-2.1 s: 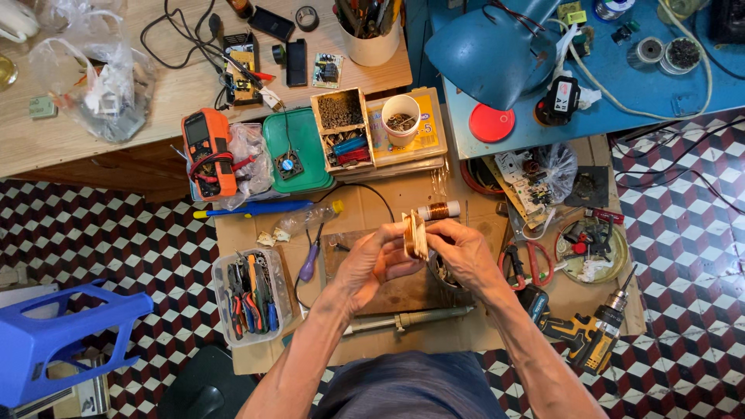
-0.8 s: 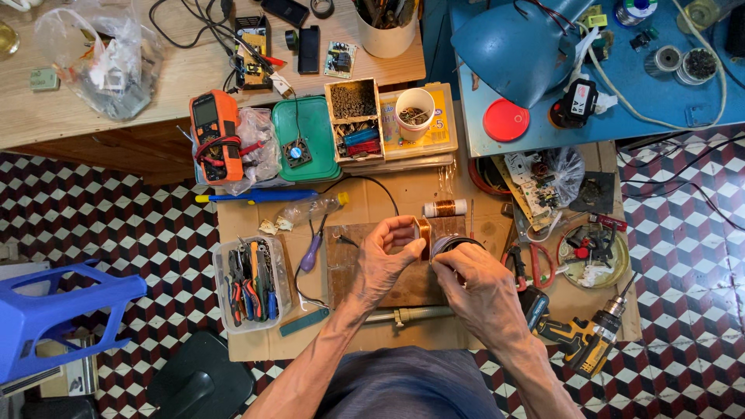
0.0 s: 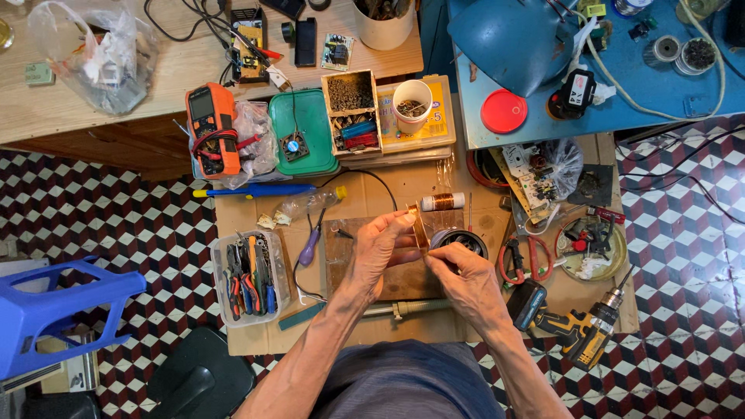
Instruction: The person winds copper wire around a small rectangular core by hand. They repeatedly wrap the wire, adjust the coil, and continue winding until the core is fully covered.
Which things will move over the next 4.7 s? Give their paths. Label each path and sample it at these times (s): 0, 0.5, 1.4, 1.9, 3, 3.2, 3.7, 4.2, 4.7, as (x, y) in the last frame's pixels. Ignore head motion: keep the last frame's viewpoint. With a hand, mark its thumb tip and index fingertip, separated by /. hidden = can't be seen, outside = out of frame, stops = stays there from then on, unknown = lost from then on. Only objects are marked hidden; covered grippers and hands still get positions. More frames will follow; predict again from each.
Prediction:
small rectangular core wound with copper wire: (418, 229) (422, 285) (413, 244) (415, 231) (423, 263) (424, 257) (415, 242) (420, 236) (417, 233)
left hand: (406, 218)/(414, 215) (416, 278)/(420, 265) (411, 258)/(400, 230) (407, 222)/(405, 217) (418, 261)/(417, 243) (420, 268)/(413, 239) (417, 259)/(402, 227) (411, 230)/(407, 221) (397, 222)/(411, 225)
right hand: (430, 262)/(428, 260) (431, 245)/(427, 238) (431, 274)/(436, 269) (434, 272)/(436, 269) (429, 215)/(427, 207) (436, 224)/(434, 214) (436, 277)/(438, 271) (441, 273)/(441, 269) (438, 263)/(433, 260)

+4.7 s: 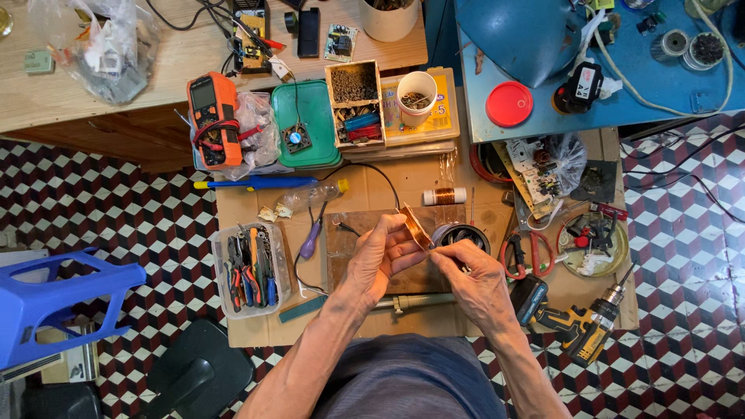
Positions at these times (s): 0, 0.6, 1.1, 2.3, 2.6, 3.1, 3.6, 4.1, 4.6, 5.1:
small rectangular core wound with copper wire: (416, 229) (418, 258) (430, 257) (422, 189) (422, 190) (424, 194) (427, 194) (425, 196) (421, 209) (426, 234)
left hand: (396, 217)/(409, 221) (409, 253)/(417, 239) (422, 276)/(424, 238) (426, 212)/(407, 178) (426, 208)/(409, 175) (423, 192)/(407, 176) (417, 182)/(415, 182) (406, 181)/(422, 187) (403, 194)/(427, 199) (422, 236)/(429, 209)
right hand: (436, 259)/(432, 256) (434, 232)/(428, 226) (441, 217)/(438, 209) (452, 216)/(452, 209) (453, 221)/(453, 215) (445, 233)/(446, 230) (449, 230)/(449, 228) (450, 221)/(448, 220) (453, 216)/(446, 212) (456, 213)/(452, 207)

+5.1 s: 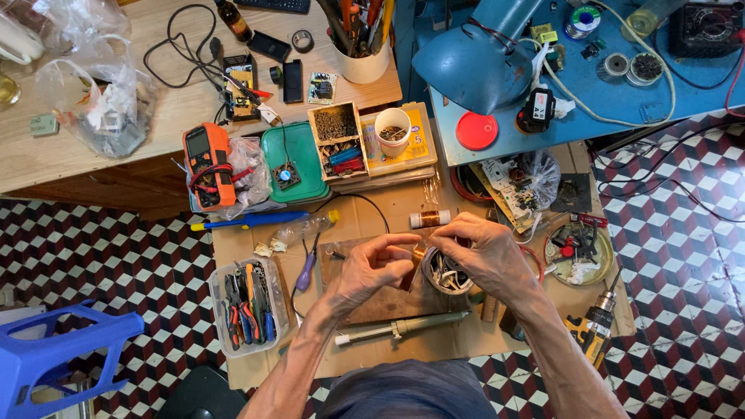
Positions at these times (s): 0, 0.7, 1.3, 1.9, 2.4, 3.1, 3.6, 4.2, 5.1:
small rectangular core wound with copper wire: (413, 264) (408, 243) (412, 235) (424, 270) (418, 251) (423, 253) (418, 265) (420, 256) (418, 249)
left hand: (409, 266)/(415, 241) (410, 250)/(402, 226) (402, 228)/(408, 223) (418, 263)/(423, 252) (415, 248)/(416, 236) (414, 248)/(424, 238) (415, 260)/(418, 251) (411, 250)/(422, 240) (411, 243)/(417, 235)
right hand: (437, 242)/(433, 237) (433, 274)/(438, 271) (429, 282)/(429, 282) (433, 228)/(431, 222) (435, 262)/(438, 256) (430, 267)/(426, 265) (432, 242)/(432, 236) (426, 266)/(421, 267) (429, 293)/(429, 289)

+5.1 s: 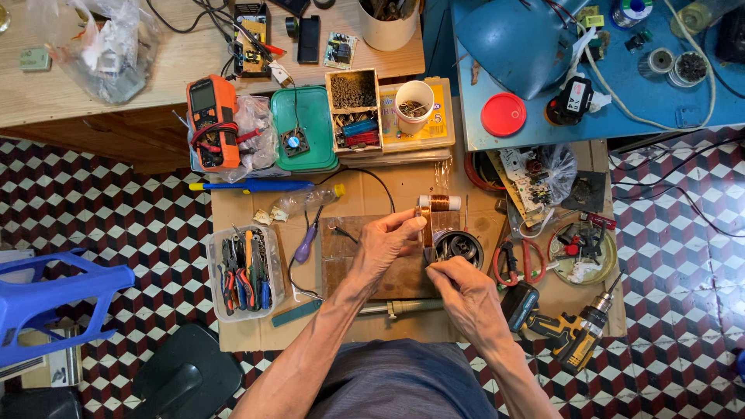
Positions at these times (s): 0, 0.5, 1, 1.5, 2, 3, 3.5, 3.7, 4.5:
small rectangular core wound with copper wire: (425, 228) (435, 251) (425, 232) (426, 234) (418, 237) (424, 234) (433, 238) (432, 247) (435, 240)
left hand: (419, 222)/(423, 213) (430, 246)/(432, 234) (420, 226)/(425, 218) (419, 231)/(425, 217) (414, 231)/(420, 224) (417, 230)/(426, 220) (423, 234)/(430, 220) stops
right hand: (433, 274)/(433, 270) (440, 212)/(435, 204) (435, 259)/(437, 252) (434, 231)/(429, 228) (432, 244)/(435, 238) (443, 239)/(443, 233) (440, 230)/(431, 225) (440, 196)/(435, 192) (444, 225)/(435, 221)

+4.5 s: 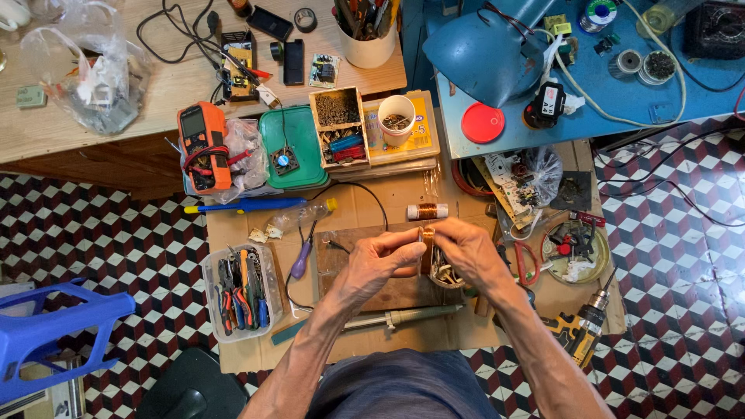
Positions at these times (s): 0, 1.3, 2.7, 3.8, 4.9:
small rectangular core wound with copper wire: (426, 250) (417, 254) (418, 236) stops
left hand: (416, 248)/(420, 233) (409, 251)/(413, 236) (412, 234)/(419, 219) (409, 227)/(415, 213) (407, 232)/(411, 215)
right hand: (435, 235)/(426, 232) (428, 216)/(423, 210) (432, 242)/(430, 233) (430, 228)/(428, 222) (427, 228)/(429, 223)

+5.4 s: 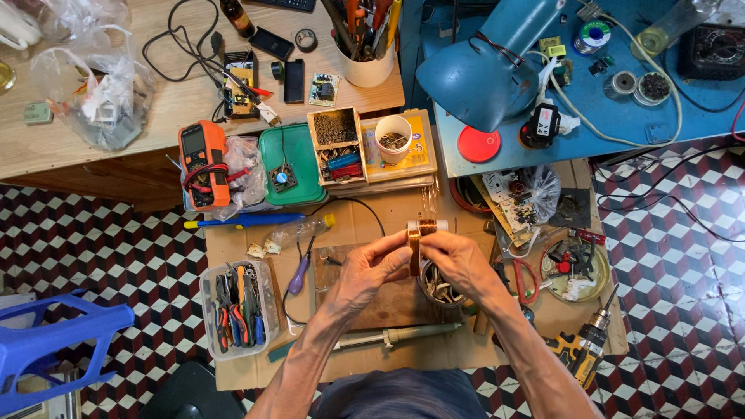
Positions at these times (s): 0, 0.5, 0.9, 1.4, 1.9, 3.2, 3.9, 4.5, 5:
small rectangular core wound with copper wire: (413, 249) (416, 260) (407, 243) (406, 239) (411, 247) (409, 250) (416, 249) (419, 267) (413, 251)
left hand: (404, 254)/(412, 233) (410, 260)/(412, 241) (400, 241)/(403, 227) (398, 238)/(398, 222) (401, 247)/(408, 231) (401, 248)/(405, 234) (406, 243)/(416, 236) (413, 264)/(418, 248) (406, 250)/(410, 235)
right hand: (424, 248)/(415, 242) (428, 236)/(426, 230) (416, 294)/(417, 287) (417, 291)/(415, 288) (418, 264)/(413, 265) (419, 286)/(421, 280) (423, 281)/(419, 279) (428, 239)/(426, 233) (420, 293)/(422, 286)

